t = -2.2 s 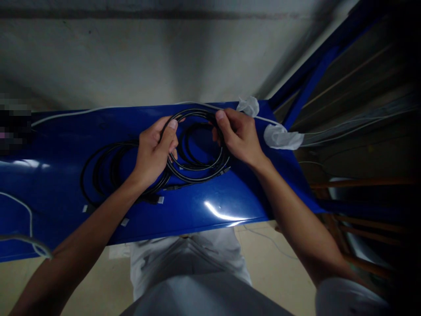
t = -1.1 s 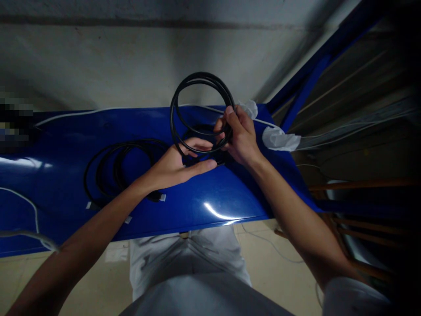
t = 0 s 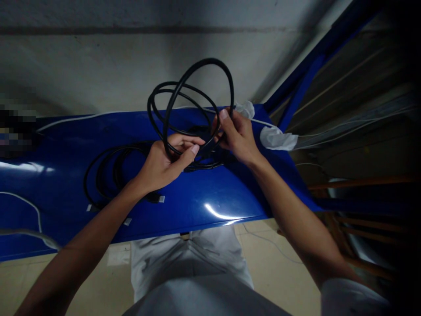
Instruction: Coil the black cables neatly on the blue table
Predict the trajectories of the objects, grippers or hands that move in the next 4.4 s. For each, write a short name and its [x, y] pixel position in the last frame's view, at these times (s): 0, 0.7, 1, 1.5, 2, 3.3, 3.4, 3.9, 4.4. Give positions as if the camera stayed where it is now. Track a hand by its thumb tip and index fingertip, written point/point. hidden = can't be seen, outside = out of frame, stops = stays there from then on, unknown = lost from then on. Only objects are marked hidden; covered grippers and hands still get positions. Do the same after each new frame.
coiled black cable: [192, 111] [137, 143] [85, 166] [93, 174] [100, 177] [116, 173] stops
left hand: [200, 148]/[200, 143] [151, 170]/[145, 148] [103, 177]/[87, 160] [92, 171]/[57, 152] unknown
right hand: [221, 112]/[211, 124] [172, 136]/[181, 145] [110, 151]/[135, 159] [130, 164]/[139, 174] [122, 170]/[140, 171] [136, 139]/[148, 138] [138, 140]/[148, 138] [143, 143]/[148, 139] [145, 140]/[151, 134]

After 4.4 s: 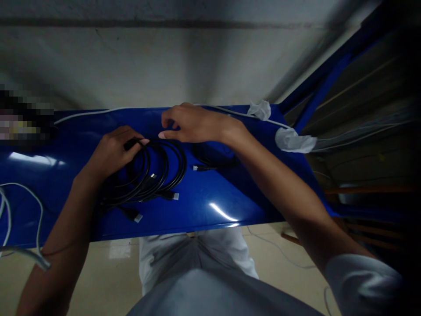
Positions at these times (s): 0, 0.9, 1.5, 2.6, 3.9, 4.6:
coiled black cable: [130, 170] [120, 175] stops
small coiled black cable: [216, 151] [219, 148] [223, 156] [230, 157] [229, 150] [229, 150]
left hand: [146, 142]/[146, 143] [209, 142]/[209, 131] [210, 137]/[212, 133] [224, 128]/[226, 125] [221, 120]/[222, 110] [227, 124]/[226, 111]
right hand: [161, 137]/[166, 131] [218, 137]/[218, 127] [223, 136]/[220, 128] [223, 150]/[221, 143] [239, 165]/[233, 167] [240, 184]/[232, 174]

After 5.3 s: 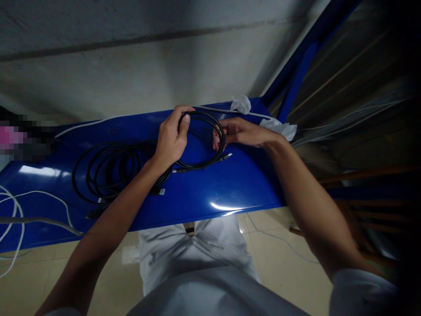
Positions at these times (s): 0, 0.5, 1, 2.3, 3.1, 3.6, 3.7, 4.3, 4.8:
small coiled black cable: [199, 139] [203, 153] [204, 152] [206, 153] [210, 107] [214, 112] [213, 117] [207, 126] [205, 135]
left hand: [192, 115]/[196, 111] [202, 128]/[206, 126] [194, 115]/[199, 119] [210, 124]/[199, 139] [167, 97]/[188, 127] [211, 138]/[184, 146] [210, 139]/[184, 144] [221, 172]/[214, 149] [216, 162]/[208, 160]
right hand: [216, 146]/[217, 140] [205, 122]/[209, 135] [202, 128]/[214, 139] [204, 130]/[216, 139] [225, 98]/[233, 118] [229, 92]/[236, 115] [226, 94]/[234, 116] [208, 115]/[218, 122] [213, 116]/[225, 126]

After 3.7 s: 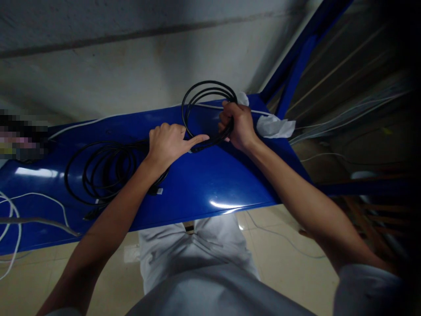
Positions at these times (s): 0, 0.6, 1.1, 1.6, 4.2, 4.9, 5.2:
small coiled black cable: [210, 114] [204, 124] [203, 133] [202, 137] hidden hidden hidden
left hand: [208, 137]/[182, 143] [219, 170]/[212, 147] [214, 160]/[206, 159] [210, 158]/[205, 156] unknown
right hand: [223, 90]/[232, 113] [205, 113]/[216, 120] [211, 113]/[223, 124] [209, 115]/[227, 125] [90, 170]/[101, 174] [91, 191]/[107, 190] [96, 193]/[111, 190]

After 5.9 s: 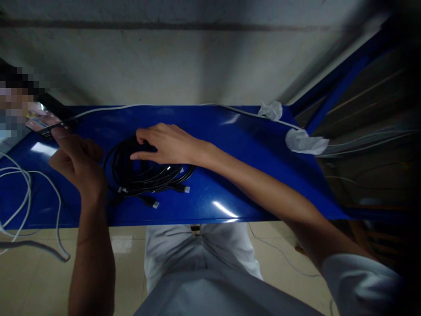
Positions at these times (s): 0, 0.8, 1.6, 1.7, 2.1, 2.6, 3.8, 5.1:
bundle of black cable coils: [149, 165] [148, 166] [150, 166] [153, 166] [202, 155] [231, 161] stops
left hand: [60, 124]/[87, 159] [119, 157]/[105, 162] unknown
right hand: [132, 159]/[142, 146] [154, 154]/[167, 145] [163, 155]/[166, 147] [167, 154]/[170, 146] [214, 148]/[223, 146] unknown

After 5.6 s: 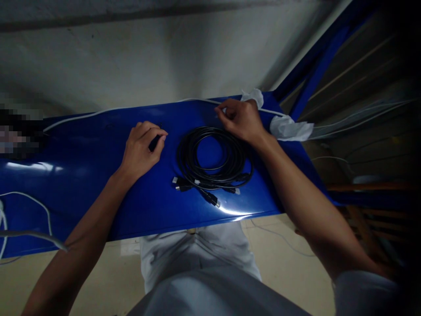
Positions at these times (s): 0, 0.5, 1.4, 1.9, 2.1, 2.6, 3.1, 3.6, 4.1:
right hand: [214, 110]/[217, 111] [213, 112]/[216, 112] [212, 113]/[216, 110] [214, 111]/[216, 111] [213, 111]/[216, 111] [213, 111]/[216, 111] [214, 111]/[216, 111] [199, 173]/[201, 144] [206, 189]/[213, 176]

